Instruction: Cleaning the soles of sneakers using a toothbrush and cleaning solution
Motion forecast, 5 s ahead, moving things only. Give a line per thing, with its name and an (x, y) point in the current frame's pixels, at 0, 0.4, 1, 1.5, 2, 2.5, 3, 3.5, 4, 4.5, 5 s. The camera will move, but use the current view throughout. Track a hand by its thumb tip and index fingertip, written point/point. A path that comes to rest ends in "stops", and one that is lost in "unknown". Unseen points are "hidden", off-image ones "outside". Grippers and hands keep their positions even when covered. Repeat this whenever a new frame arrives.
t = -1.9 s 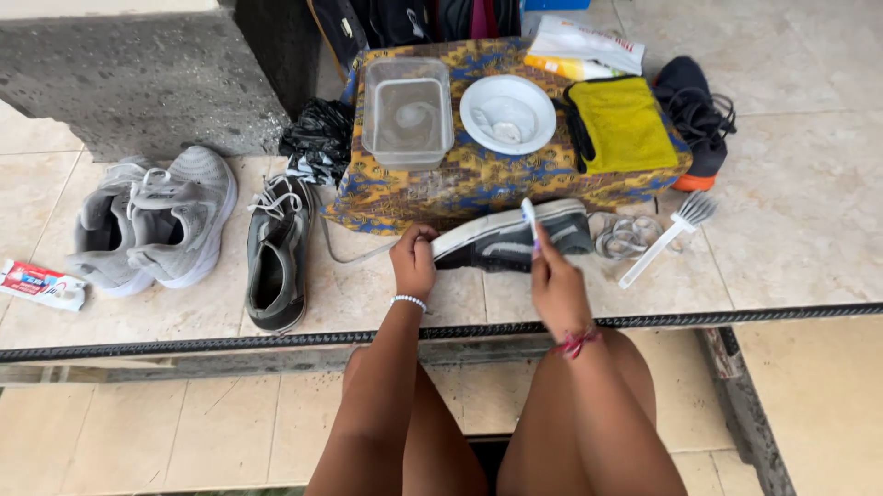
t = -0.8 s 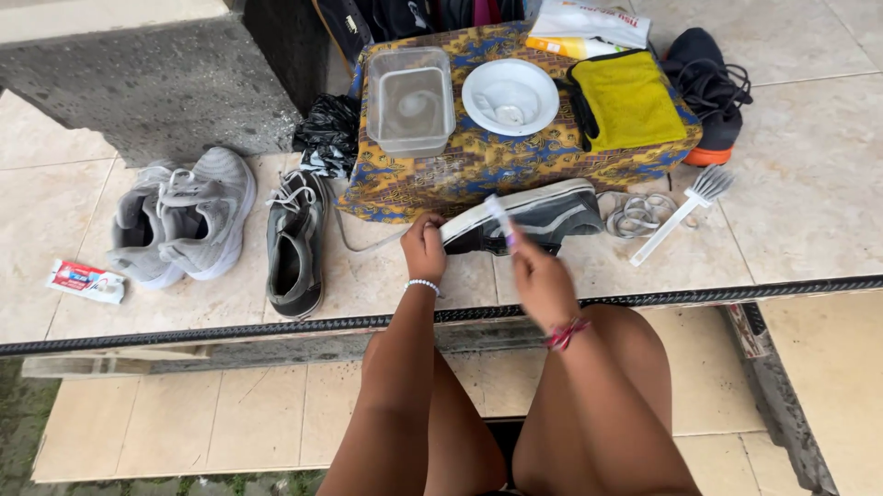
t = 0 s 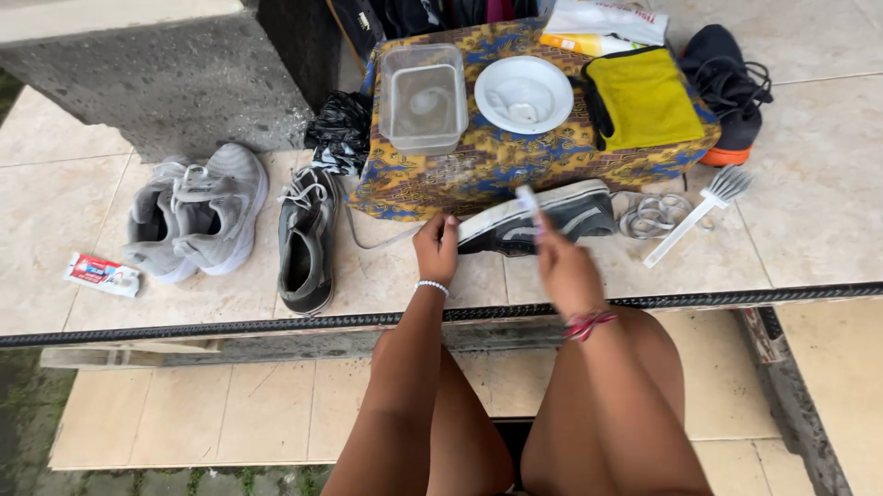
purple and white toothbrush: (539, 227) (541, 233) (595, 215) (592, 219) (540, 232) (483, 248) (475, 240) (501, 222) (540, 219) (577, 219) (609, 212)
left hand: (449, 219)/(459, 227) (449, 219)/(459, 228) (446, 215)/(458, 224) (445, 212)/(458, 219) (446, 215)/(462, 221) (437, 223)/(454, 215) (433, 224)/(451, 214) (436, 223)/(452, 217) (440, 221)/(454, 217) (464, 216)/(460, 218) (472, 218)/(462, 221)
right hand: (543, 255)/(531, 238) (544, 257)/(532, 237) (594, 228)/(596, 197) (590, 239)/(591, 201) (545, 257)/(537, 222) (491, 271)/(473, 234) (486, 266)/(466, 227) (505, 251)/(492, 206) (541, 237)/(537, 202) (571, 238)/(581, 205) (601, 232)/(614, 207)

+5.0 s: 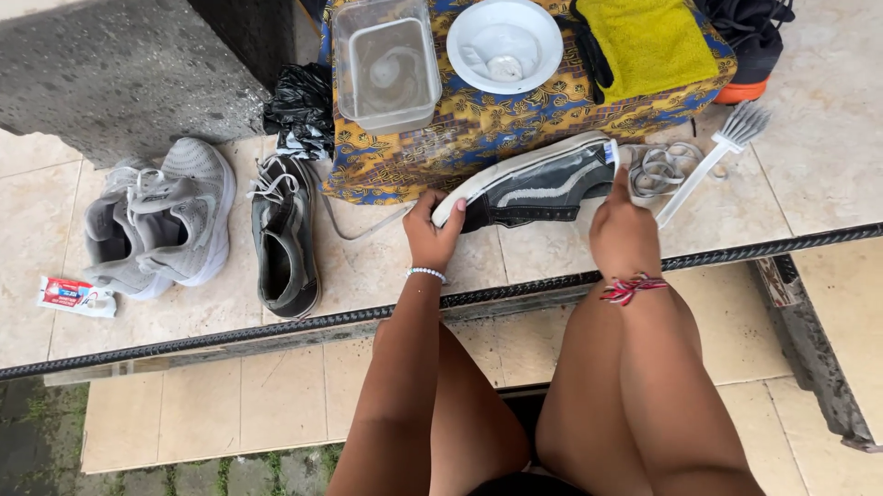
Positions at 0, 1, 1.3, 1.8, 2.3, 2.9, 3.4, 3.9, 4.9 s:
purple and white toothbrush: (617, 179) (557, 186) (499, 222) (539, 198) (449, 110) (404, 82) (458, 180) (522, 230) (551, 201)
dark gray sneaker with white side stripe and brown sole: (530, 185) (530, 183) (531, 184) (531, 189) (511, 202) (516, 201) (529, 186) (534, 194) (536, 186)
left hand: (463, 202)/(452, 206) (461, 204)/(454, 208) (468, 209)/(457, 204) (479, 219)/(459, 208) (477, 221)/(454, 211) (474, 221)/(458, 211) (449, 205)/(454, 204) (443, 210)/(456, 206) (449, 201)/(457, 207)
right hand: (609, 204)/(622, 172) (563, 207)/(549, 171) (511, 244)/(489, 212) (543, 238)/(538, 182) (477, 133)/(455, 98) (418, 87)/(405, 80) (492, 208)/(462, 176) (547, 264)/(528, 239) (569, 241)/(550, 193)

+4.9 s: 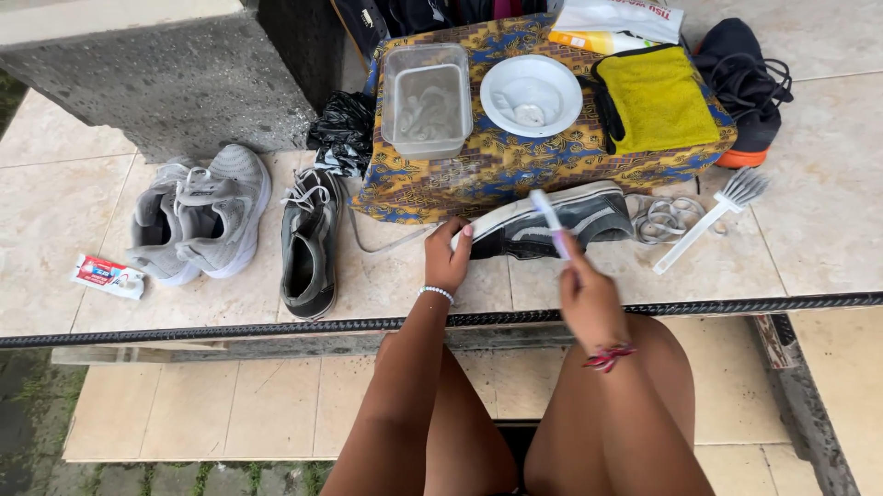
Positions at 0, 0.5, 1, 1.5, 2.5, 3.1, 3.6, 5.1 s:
purple and white toothbrush: (557, 236) (566, 242) (546, 254) (528, 263) (588, 234) (595, 243) (595, 244) (610, 242)
dark gray sneaker with white side stripe and brown sole: (545, 222) (543, 223) (546, 219) (545, 219) (541, 224) (543, 226) (526, 234) (530, 242)
left hand: (466, 227)/(472, 234) (467, 225)/(473, 232) (461, 223)/(468, 232) (464, 224)/(470, 234) (469, 233)/(472, 235) (490, 248)/(467, 247) (490, 253)/(472, 216) (521, 263)/(500, 227)
right hand: (571, 273)/(557, 228) (573, 269)/(569, 236) (553, 282)/(544, 248) (531, 287)/(516, 290) (591, 248)/(573, 260) (600, 252)/(582, 266) (595, 259)/(602, 219) (603, 254)/(611, 225)

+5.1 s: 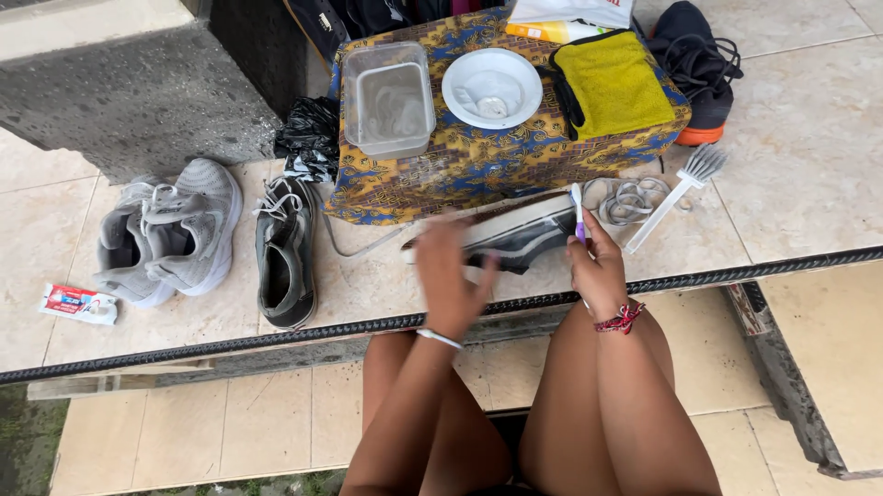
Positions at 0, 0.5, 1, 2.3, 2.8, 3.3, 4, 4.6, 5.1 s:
purple and white toothbrush: (581, 229) (555, 233) (575, 221) (541, 235) (541, 240) (521, 244) (494, 269) (506, 246) (527, 148)
dark gray sneaker with white side stripe and brown sole: (504, 236) (497, 228) (495, 222) (503, 216) (497, 219) (506, 223) (485, 224) stops
left hand: (495, 256)/(470, 223) (459, 242)/(402, 219) (459, 261)/(408, 198) (450, 202)/(449, 199) (469, 202)/(475, 200) (503, 211)/(480, 194) (471, 206)/(452, 214) (460, 209)/(439, 214) (456, 209)/(434, 209)
right hand: (575, 241)/(580, 212) (553, 247)/(549, 214) (570, 232)/(576, 197) (538, 235)/(536, 205) (540, 248)/(541, 210) (523, 254)/(520, 221) (504, 285)/(491, 249) (510, 269)/(501, 235) (541, 163)/(529, 144)

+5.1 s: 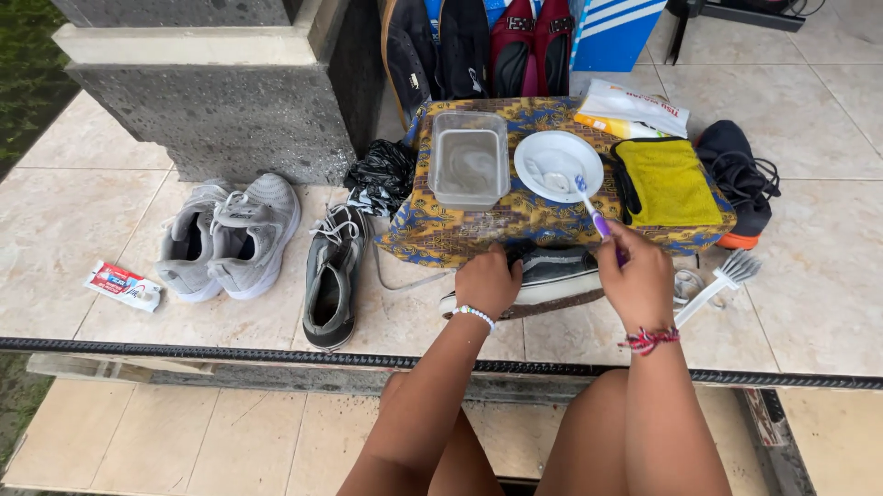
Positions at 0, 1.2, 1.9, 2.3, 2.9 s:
purple and white toothbrush: (600, 223) (585, 206) (589, 199) (586, 301) (579, 328)
left hand: (518, 264)/(494, 260) (525, 255)/(525, 201) (522, 253)/(513, 206) (513, 262)/(508, 257) (511, 257)/(506, 255)
right hand: (612, 239)/(602, 220) (592, 224)/(583, 204) (600, 221)/(594, 202) (597, 320)/(590, 304) (583, 349)/(578, 319)

